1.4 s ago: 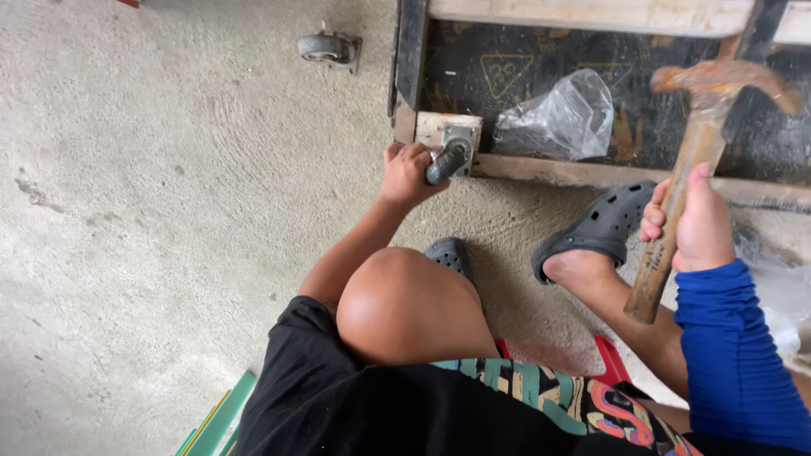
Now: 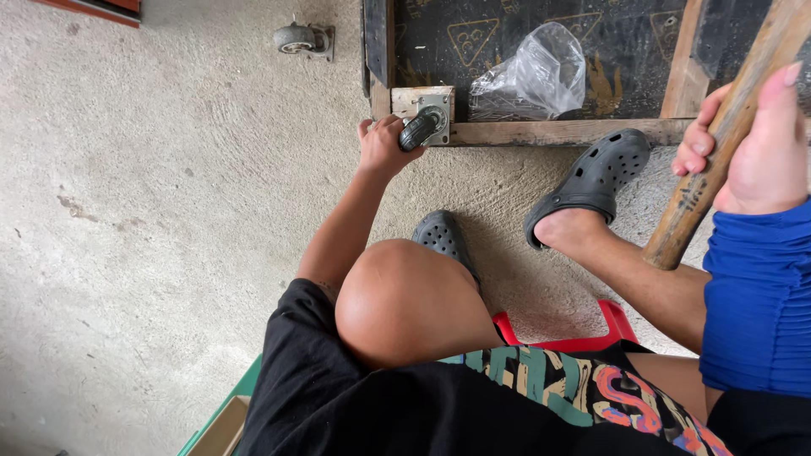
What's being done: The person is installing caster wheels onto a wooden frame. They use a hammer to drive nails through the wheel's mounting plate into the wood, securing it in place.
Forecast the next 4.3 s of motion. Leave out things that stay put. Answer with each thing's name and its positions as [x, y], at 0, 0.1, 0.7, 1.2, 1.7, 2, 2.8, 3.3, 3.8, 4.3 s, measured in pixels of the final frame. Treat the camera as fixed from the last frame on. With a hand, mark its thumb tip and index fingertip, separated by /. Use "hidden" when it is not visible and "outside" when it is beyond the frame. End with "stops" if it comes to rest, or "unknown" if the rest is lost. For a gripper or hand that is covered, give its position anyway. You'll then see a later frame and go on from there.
claw hammer with wooden handle: [758, 82] [782, 83] [751, 47] [729, 21] [638, 47] [648, 18] outside outside [525, 82] [511, 80]
small metal nail: hidden hidden hidden hidden hidden hidden [453, 46] [382, 136] [394, 186] [404, 192]
left hand: [425, 150]/[408, 135] [425, 149]/[406, 137] [358, 133]/[331, 80] [537, 91]/[542, 88] [520, 113]/[528, 107] [533, 108]/[534, 109] [440, 43]/[436, 21] [378, 127]/[364, 114] [380, 172]/[393, 177] [394, 182]/[410, 188]
right hand: [802, 91]/[720, 136] outside/[742, 135] [742, 5]/[766, 14] [765, 41]/outside [630, 71]/[645, 87] [638, 35]/[633, 63] outside outside [514, 84]/[527, 61] [420, 134]/[425, 92]

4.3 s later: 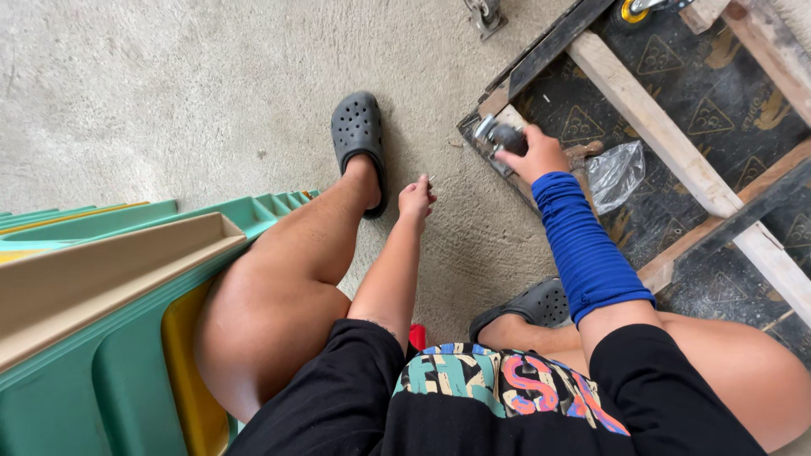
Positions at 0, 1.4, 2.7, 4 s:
claw hammer with wooden handle: [582, 177] [580, 196] [486, 187] [494, 164]
black swivel caster wheel with metal plate: [507, 137] [511, 138] [527, 147] [533, 153]
small metal nail: [428, 179] [469, 97] hidden [376, 45]
left hand: [430, 164]/[435, 180] [470, 90]/[473, 90] [569, 174]/[567, 165] [375, 49]/[384, 43]
right hand: [491, 151]/[518, 128] [559, 197]/[559, 209] [473, 193]/[486, 189] [486, 165]/[490, 175]

